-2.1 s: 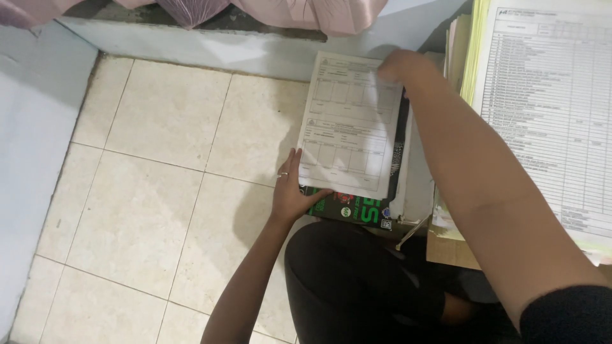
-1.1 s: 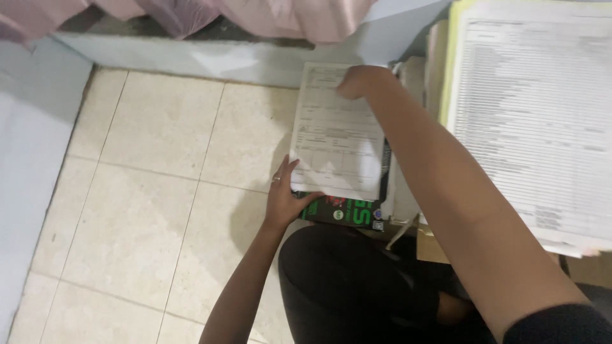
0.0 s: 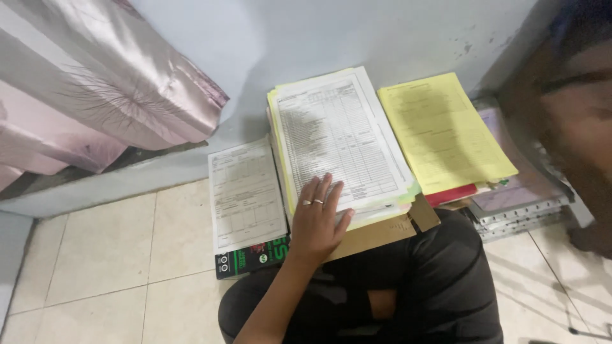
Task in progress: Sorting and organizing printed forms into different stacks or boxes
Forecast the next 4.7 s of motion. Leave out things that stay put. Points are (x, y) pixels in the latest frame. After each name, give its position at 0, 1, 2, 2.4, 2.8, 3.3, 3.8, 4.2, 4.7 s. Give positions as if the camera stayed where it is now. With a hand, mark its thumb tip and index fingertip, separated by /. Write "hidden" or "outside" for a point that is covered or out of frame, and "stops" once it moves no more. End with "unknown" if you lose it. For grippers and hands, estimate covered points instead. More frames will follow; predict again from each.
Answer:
white checklist form: (338, 141) (338, 141) (338, 141) (338, 141) (343, 137) (332, 149) (307, 170) (288, 165) (255, 205)
left hand: (353, 214)/(341, 182) (365, 220)/(344, 183) (368, 214)/(357, 185) (366, 214)/(361, 186) (351, 206)/(358, 186) (289, 203)/(290, 185) (275, 195)/(271, 177) (242, 208)/(242, 185) (220, 241)/(215, 235)
right hand: (449, 176)/(441, 118) (400, 158)/(398, 117) (365, 203)/(372, 166) (374, 198)/(380, 168) (368, 204)/(372, 167) (393, 188)/(376, 180) (343, 237)/(333, 209) (312, 129)/(324, 86) (261, 143)/(263, 142)

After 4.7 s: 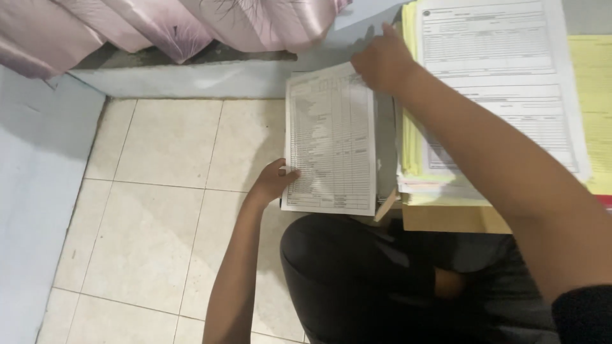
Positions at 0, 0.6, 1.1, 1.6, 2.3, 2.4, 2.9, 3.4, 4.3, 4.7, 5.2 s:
white checklist form: (331, 141) (330, 136) (328, 134) (329, 133) (324, 130) (324, 130) (324, 130) (331, 130) (354, 139) stops
left hand: (297, 174)/(288, 165) (315, 186)/(287, 148) (319, 189)/(286, 153) (319, 189)/(289, 153) (317, 190)/(292, 147) (342, 174)/(312, 136) (489, 186)/(487, 159) (339, 192)/(329, 157) (358, 161)/(350, 131) (491, 184)/(488, 155) (493, 173)/(507, 161)
right hand: (365, 68)/(366, 67) (360, 92)/(366, 93) (344, 102)/(360, 95) (345, 104)/(362, 101) (425, 118)/(418, 94) (490, 150)/(493, 115) (577, 197)/(580, 168) (564, 195)/(579, 166) (555, 198)/(559, 170) (559, 205)/(569, 166) outside

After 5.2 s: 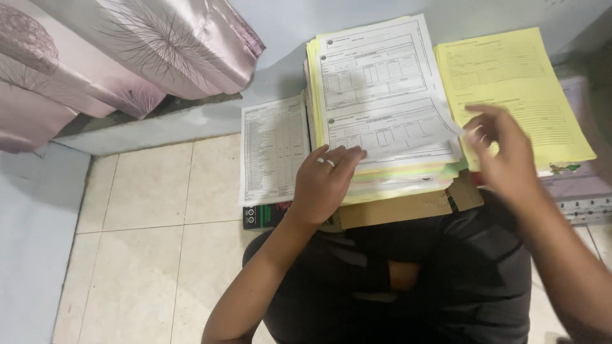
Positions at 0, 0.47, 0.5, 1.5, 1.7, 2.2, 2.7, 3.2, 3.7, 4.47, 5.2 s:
white form with two tables and round logos: (382, 97) (368, 133) (362, 133) (277, 154) (278, 152) (276, 151) (276, 154) (276, 154) (276, 154) (272, 152) (279, 149)
left hand: (356, 162)/(359, 152) (336, 202)/(340, 188) (330, 205)/(336, 189) (255, 201)/(252, 189) (254, 189)/(225, 176) (244, 189)/(235, 176) (272, 204)/(241, 176) (271, 205)/(243, 176) (273, 206)/(241, 174) (276, 209)/(245, 174) (366, 174)/(372, 152)
right hand: (472, 142)/(469, 111) (397, 66)/(390, 61) (389, 65)/(383, 61) (296, 107)/(299, 106) (301, 112)/(304, 112) (298, 121)/(301, 115) (297, 122)/(299, 119) (293, 127)/(299, 122) (293, 124)/(300, 119) (264, 121)/(264, 112) (421, 163)/(419, 155)

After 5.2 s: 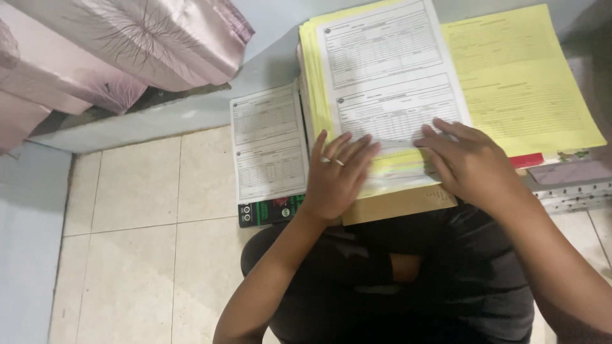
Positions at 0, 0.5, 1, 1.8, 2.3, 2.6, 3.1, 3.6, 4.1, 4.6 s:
white form with two tables and round logos: (387, 81) (393, 81) (393, 77) (390, 74) (390, 73) (391, 74) (392, 73) (393, 76) (378, 94) (343, 111)
left hand: (368, 167)/(375, 142) (359, 156)/(367, 153) (364, 152)/(366, 148) (369, 141)/(372, 142) (367, 148)/(371, 142) (366, 151)/(372, 145) (365, 144)/(369, 138) (344, 145)/(352, 132) (313, 117)/(309, 112) (304, 131)/(294, 111)
right hand: (429, 153)/(425, 144) (430, 160)/(424, 153) (421, 160)/(419, 146) (424, 153)/(423, 148) (424, 151)/(425, 145) (428, 151)/(426, 144) (432, 156)/(428, 143) (434, 149)/(428, 142) (406, 171)/(390, 166) (392, 178)/(379, 170)

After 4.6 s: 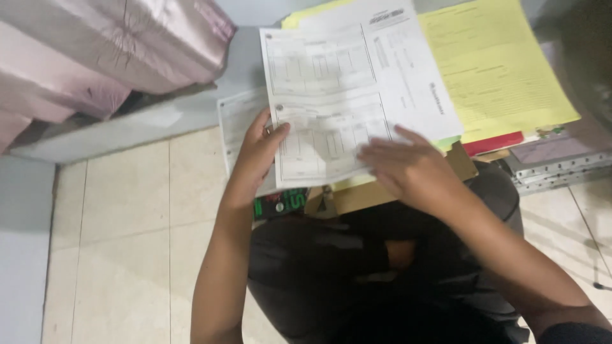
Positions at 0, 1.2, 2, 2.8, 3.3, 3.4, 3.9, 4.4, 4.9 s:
white form with two tables and round logos: (325, 105) (244, 146) (242, 152) stops
white CV. Arafah Mina receipt sheet: (411, 72) (411, 72) (411, 72) (376, 79) (364, 66) (363, 65) (365, 75) (353, 106) (316, 122)
left hand: (287, 126)/(277, 107) (225, 167)/(215, 154) (250, 150)/(224, 131) (365, 159)/(354, 129) (340, 144)/(345, 142) (342, 143)/(346, 142) (330, 129)/(313, 114) (287, 144)/(275, 128) (247, 174)/(249, 149)
right hand: (375, 167)/(362, 160) (328, 141)/(331, 117) (326, 144)/(328, 120) (370, 139)/(356, 116) (396, 148)/(387, 140) (399, 144)/(391, 138) (407, 139)/(395, 135) (359, 195)/(344, 190) (366, 107)/(367, 74)

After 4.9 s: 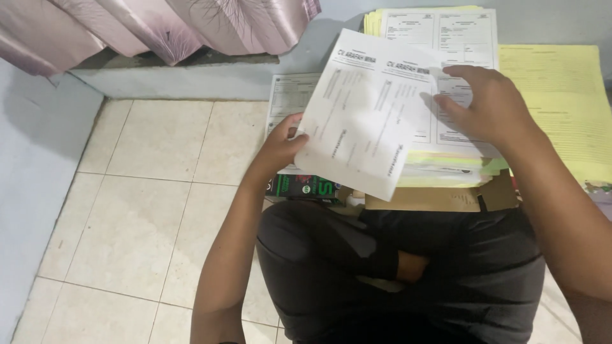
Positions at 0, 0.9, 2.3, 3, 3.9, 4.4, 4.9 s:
white CV. Arafah Mina receipt sheet: (368, 113) (300, 130) (301, 120) (312, 111) stops
white form with four panels: (449, 57) (449, 57) (449, 57) (449, 57) (449, 57) (457, 73) (462, 71)
left hand: (304, 140)/(308, 117) (266, 157)/(260, 143) (298, 179)/(285, 135) (416, 148)/(417, 110) (423, 153)/(416, 119) (423, 152)/(415, 116) (423, 145)/(419, 121)
right hand: (443, 102)/(451, 71) (375, 103)/(380, 78) (375, 101)/(379, 76) (464, 96)/(458, 77) (511, 125)/(512, 113) (507, 138)/(520, 127) (511, 135)/(519, 129)

